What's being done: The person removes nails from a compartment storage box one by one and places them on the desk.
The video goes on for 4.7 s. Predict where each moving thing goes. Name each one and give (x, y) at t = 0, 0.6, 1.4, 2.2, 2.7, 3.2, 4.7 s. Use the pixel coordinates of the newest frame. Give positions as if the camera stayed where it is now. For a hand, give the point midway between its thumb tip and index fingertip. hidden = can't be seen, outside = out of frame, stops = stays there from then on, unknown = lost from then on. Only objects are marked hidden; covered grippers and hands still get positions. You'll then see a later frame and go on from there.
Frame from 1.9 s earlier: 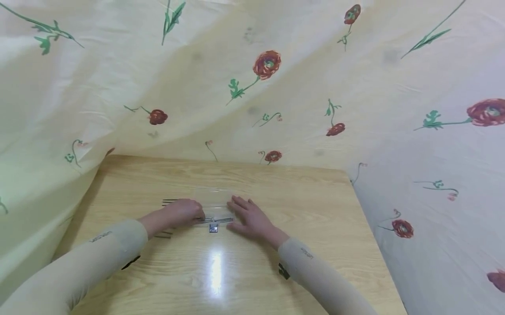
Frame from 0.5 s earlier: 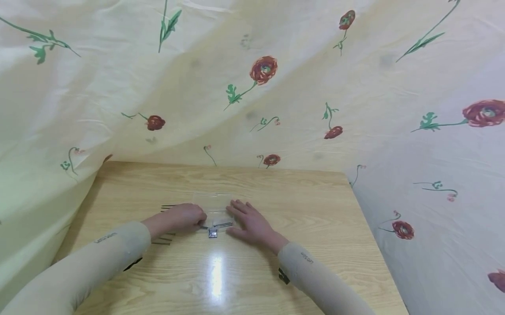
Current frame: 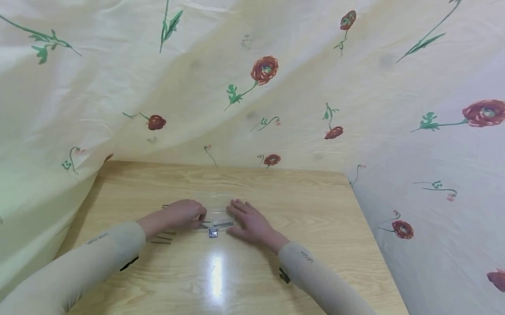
dark metal nail: (204, 221) (181, 209) (155, 233) (161, 249) stops
left hand: (208, 224) (186, 211) (164, 235) (164, 249) (163, 249) (173, 242) (211, 226)

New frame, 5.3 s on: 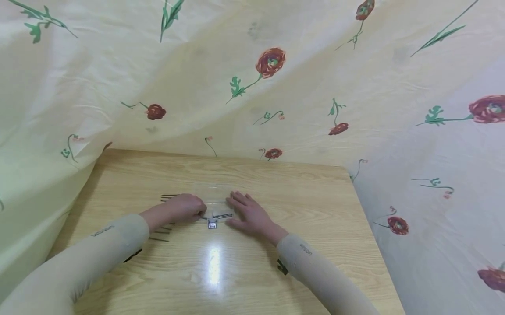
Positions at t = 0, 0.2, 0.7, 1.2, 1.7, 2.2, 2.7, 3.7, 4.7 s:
dark metal nail: hidden (201, 215) (201, 206) (177, 212) (159, 234) (156, 245) stops
left hand: (207, 218) (207, 216) (204, 208) (182, 214) (164, 236) (158, 247) (160, 245) (205, 215) (205, 220)

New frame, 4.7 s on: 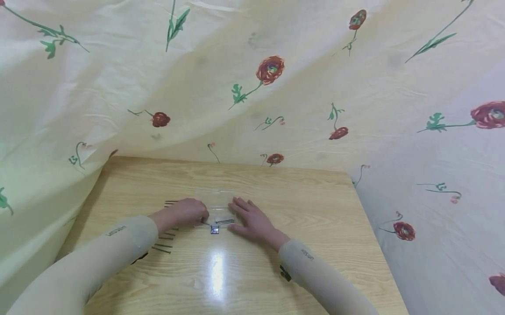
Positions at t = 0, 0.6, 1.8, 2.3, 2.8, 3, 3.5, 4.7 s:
dark metal nail: (204, 223) (204, 224) (206, 215) (194, 215) (175, 246) (171, 256) (164, 257) (166, 255)
left hand: (209, 224) (209, 222) (211, 216) (199, 216) (179, 246) (174, 255) (166, 257) (190, 236)

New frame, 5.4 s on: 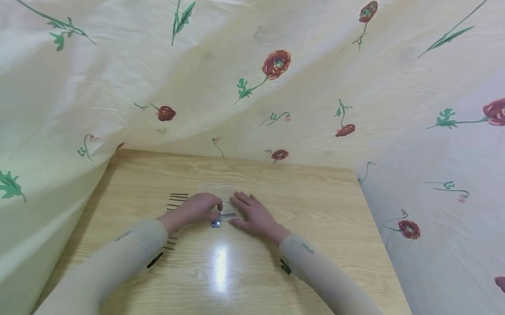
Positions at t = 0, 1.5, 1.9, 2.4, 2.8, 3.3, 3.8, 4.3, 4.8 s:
dark metal nail: hidden hidden hidden hidden (226, 216) (224, 213) (208, 205) (177, 214) (168, 246)
left hand: (228, 214) (231, 217) (231, 216) (232, 215) (231, 216) (229, 213) (212, 207) (183, 217) (174, 245)

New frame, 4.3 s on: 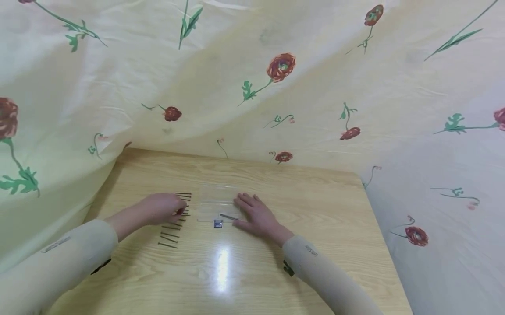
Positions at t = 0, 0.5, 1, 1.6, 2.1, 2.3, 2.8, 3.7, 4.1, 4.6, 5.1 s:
dark metal nail: (182, 214) (173, 245) (170, 253) stops
left hand: (188, 217) (179, 244) (174, 253) (186, 241) (230, 214) (235, 214) (236, 216) stops

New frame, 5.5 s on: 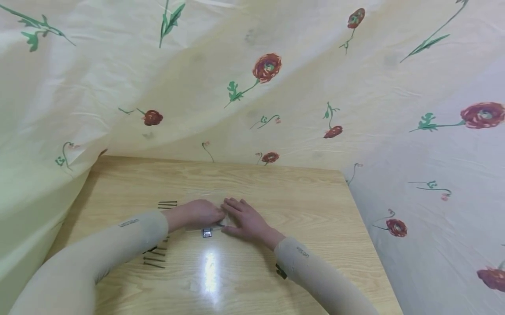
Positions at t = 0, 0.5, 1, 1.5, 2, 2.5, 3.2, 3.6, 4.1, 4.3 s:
dark metal nail: hidden (220, 217) (205, 212) (177, 231) (162, 266) (155, 275) (153, 274) stops
left hand: (226, 221) (227, 218) (211, 214) (182, 231) (167, 266) (158, 276) (157, 275) (174, 257) (214, 221) (224, 218)

